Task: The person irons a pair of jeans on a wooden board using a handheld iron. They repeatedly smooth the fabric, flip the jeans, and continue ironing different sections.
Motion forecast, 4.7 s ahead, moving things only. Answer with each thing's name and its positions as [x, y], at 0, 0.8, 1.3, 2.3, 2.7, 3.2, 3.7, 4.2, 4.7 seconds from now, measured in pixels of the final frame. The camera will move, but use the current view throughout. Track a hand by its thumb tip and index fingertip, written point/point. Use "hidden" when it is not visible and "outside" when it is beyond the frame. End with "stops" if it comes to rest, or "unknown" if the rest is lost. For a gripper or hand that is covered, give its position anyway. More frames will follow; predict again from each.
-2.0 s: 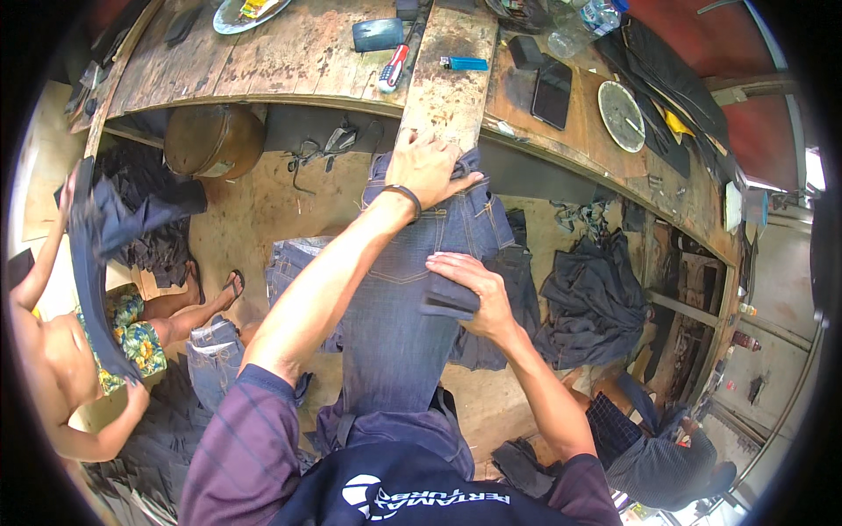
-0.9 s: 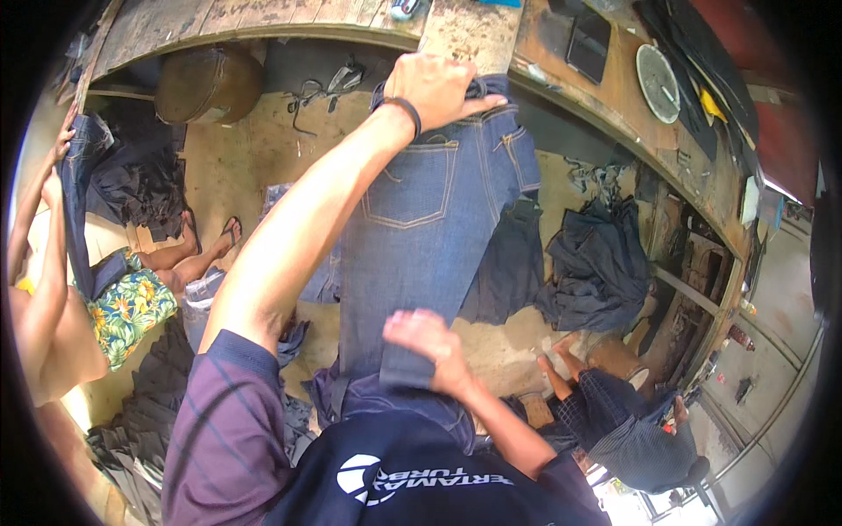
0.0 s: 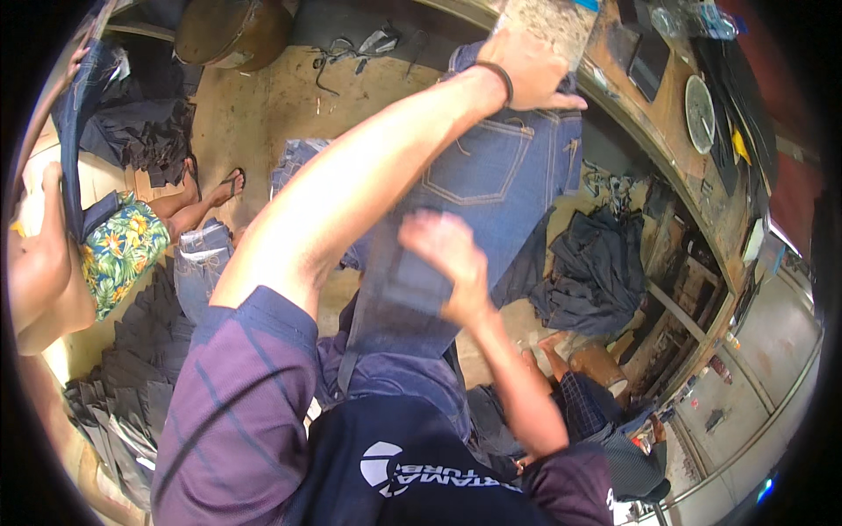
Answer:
dark blue jeans: [460, 217] [438, 230] [368, 314] [449, 209] [453, 217] [451, 225] [446, 226] stops
dark handheld smoothing block: [418, 283] [551, 210] [385, 359] [381, 314] [404, 288] [419, 310] [389, 369] [378, 359] [454, 267]
left hand: [581, 111]/[538, 74] [471, 103]/[415, 51] [274, 302]/[272, 295] [527, 203]/[552, 137] [534, 198]/[569, 125] [531, 191]/[563, 117] [541, 171]/[551, 127] [509, 193]/[525, 106] unknown
right hand: [394, 304]/[402, 253] [530, 193]/[545, 181] [370, 376]/[354, 350] [392, 318]/[386, 277] [400, 292]/[392, 247] [388, 337]/[381, 304] [376, 372]/[376, 335] [396, 365]/[358, 331] [415, 313]/[410, 275]

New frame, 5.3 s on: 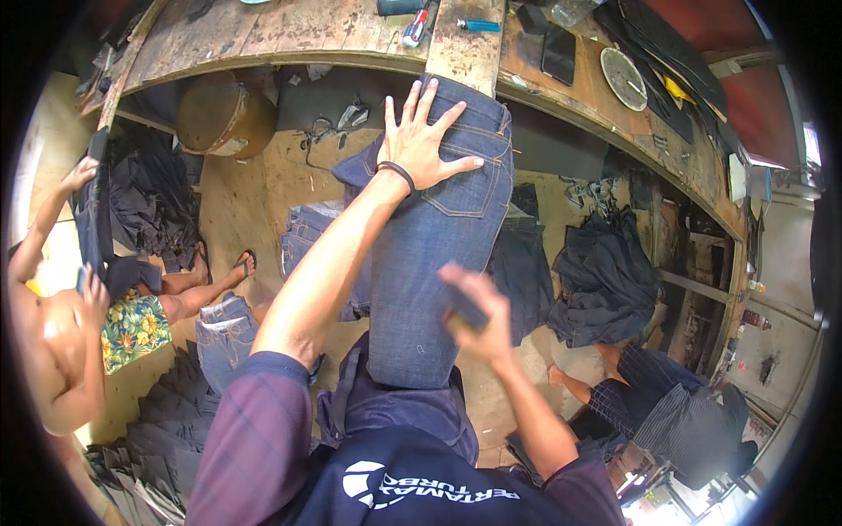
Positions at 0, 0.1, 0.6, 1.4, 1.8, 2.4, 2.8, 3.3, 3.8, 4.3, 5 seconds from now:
dark blue jeans: [428, 237] [428, 248] [415, 320] [421, 269] [430, 251] [426, 255] [427, 264] [431, 248] [436, 230] [438, 214] [437, 243]
dark handheld smoothing block: [464, 305] [518, 214] [432, 345] [478, 156] [485, 197] [472, 217] [478, 215] [503, 209] [409, 249] [411, 311] [438, 208]
left hand: [474, 161]/[462, 104] [467, 136]/[443, 84] [376, 314]/[384, 312] [431, 220]/[362, 163] [357, 307]/[351, 298] [451, 198]/[413, 186] [456, 204]/[444, 187] [467, 160]/[438, 96] [475, 134]/[409, 84] [476, 122]/[419, 112] [469, 120]/[411, 112]
right hand: [443, 308]/[442, 262] [486, 209]/[521, 171] [413, 353]/[410, 332] [470, 178]/[492, 135] [468, 220]/[498, 176] [464, 231]/[496, 194] [467, 229]/[503, 194] [478, 230]/[518, 194] [415, 264]/[393, 235] [418, 300]/[389, 280] [427, 275]/[404, 235]

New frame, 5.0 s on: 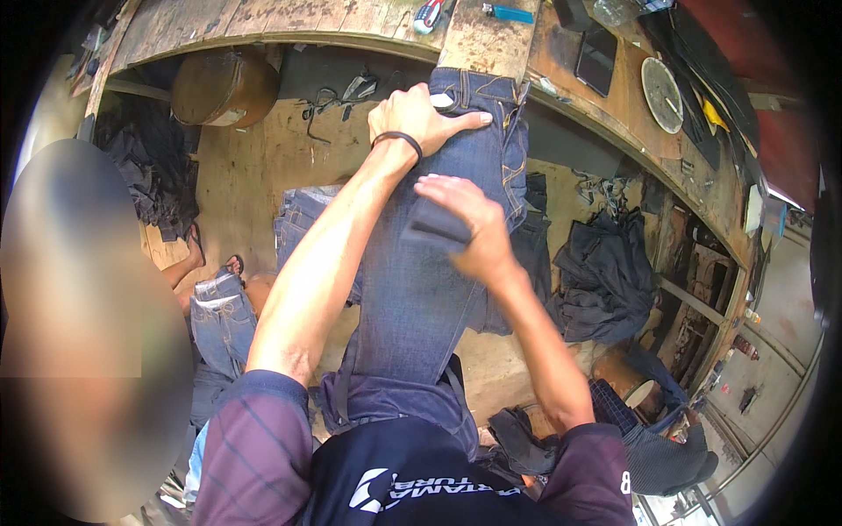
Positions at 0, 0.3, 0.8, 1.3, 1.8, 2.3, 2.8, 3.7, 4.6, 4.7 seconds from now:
dark blue jeans: [434, 256] [433, 220] [431, 261] [441, 240] [431, 236] [434, 231] [413, 287] [510, 306] [521, 276] [521, 276]
dark blue jeans: [303, 226] [303, 226] [303, 226] [303, 226] [303, 226] [303, 226] [303, 226] [303, 226] [341, 342] [340, 345]
dark handheld smoothing block: [438, 226] [430, 301] [422, 223] [389, 396] [503, 282] [525, 217] [498, 275] [563, 337] [419, 386] [415, 387]
left hand: [485, 125]/[419, 106] [485, 123]/[417, 99] [489, 121]/[419, 80] [490, 104]/[423, 71] [424, 137]/[401, 118] [398, 128]/[394, 115] [382, 276]/[365, 238] [539, 339]/[558, 310] [369, 381]/[382, 372] [366, 389]/[376, 380]
right hand: [420, 296]/[398, 255] [432, 317]/[399, 286] [421, 249]/[411, 210] [398, 389]/[375, 362] [479, 274]/[494, 261] [497, 206]/[520, 197] [480, 271]/[458, 258] [566, 333]/[573, 336] [416, 396]/[410, 376] [413, 401]/[401, 380]

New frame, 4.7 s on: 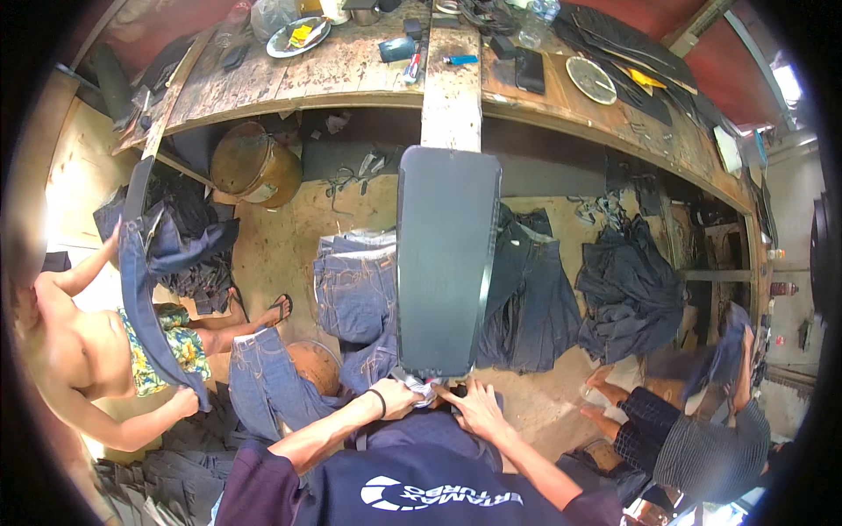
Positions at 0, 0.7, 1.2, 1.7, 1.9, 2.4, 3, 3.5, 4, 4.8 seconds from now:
dark blue jeans: [382, 368] [442, 275] [446, 232] [443, 244] [440, 255] [434, 260] [447, 245] [453, 230] stops
dark handheld smoothing block: [460, 392] [514, 256] [495, 261] [507, 240] [497, 237] [497, 239] [515, 198] [437, 241] [440, 281] [450, 279]
left hand: [410, 401]/[420, 392] [464, 315]/[462, 259] [446, 257]/[407, 218] [423, 211]/[422, 191] [481, 203]/[468, 167] [465, 179]/[460, 170] [477, 161]/[469, 118] [487, 144]/[465, 121] [489, 142]/[455, 131] [487, 135]/[449, 124]
right hand: [461, 408]/[446, 385] [502, 256]/[519, 234] [464, 268]/[492, 234] [479, 246]/[522, 220] [476, 229]/[506, 217] [482, 227]/[501, 220] [486, 198]/[524, 178] [456, 245]/[422, 215] [441, 275]/[410, 249] [460, 304]/[424, 283]

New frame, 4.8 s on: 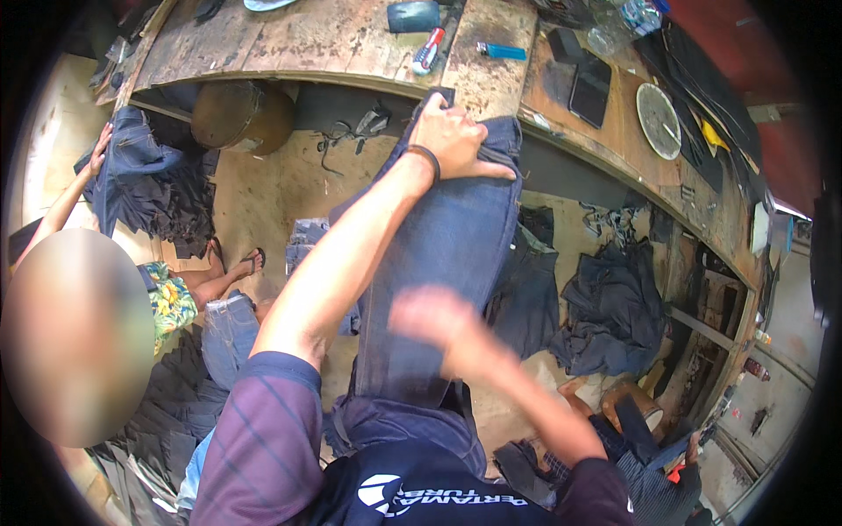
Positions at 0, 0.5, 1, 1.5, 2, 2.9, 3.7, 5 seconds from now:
dark blue jeans: [441, 250] [439, 254] [438, 254] [435, 269] [424, 286] [393, 374] [423, 305] [434, 275]
dark handheld smoothing block: [418, 348] [425, 360] [415, 365] [393, 389] [508, 257] [383, 355] [488, 279] [429, 382]
left hand: [508, 176]/[462, 142] [505, 175]/[460, 139] [509, 175]/[467, 136] [513, 167]/[468, 126] [390, 405]/[368, 368] [329, 389]/[321, 376] [458, 277]/[412, 208] [503, 163]/[465, 141]
right hand: [424, 374]/[389, 353] [428, 376]/[405, 351] [418, 362]/[386, 340] [400, 396]/[382, 371] [484, 262]/[519, 244] [373, 345]/[355, 323] [475, 285]/[509, 255] [421, 371]/[406, 335]

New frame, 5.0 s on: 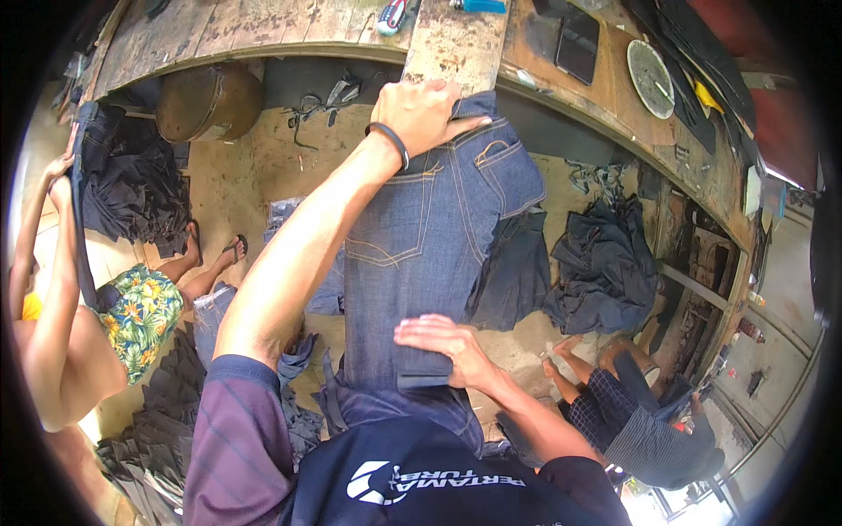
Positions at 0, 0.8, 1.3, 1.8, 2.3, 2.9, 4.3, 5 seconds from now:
dark blue jeans: [418, 250] [421, 238] [410, 275] [419, 261] [408, 265] [404, 260] [416, 263] [410, 270]
dark handheld smoothing block: [424, 366] [416, 319] [397, 390] [402, 388] [497, 232] [425, 309] [427, 351] [514, 195]
left hand: [486, 124]/[442, 102] [485, 119]/[437, 103] [451, 228]/[476, 179] [448, 220]/[480, 186] [437, 211]/[458, 172] [419, 224]/[451, 185] [484, 203]/[449, 161] [414, 134]/[373, 111]
right hand: [414, 354]/[394, 319] [414, 352]/[385, 318] [406, 394]/[385, 362] [398, 370]/[376, 340] [460, 260]/[481, 222] [420, 306]/[409, 270] [411, 363]/[405, 320] [490, 191]/[510, 178]

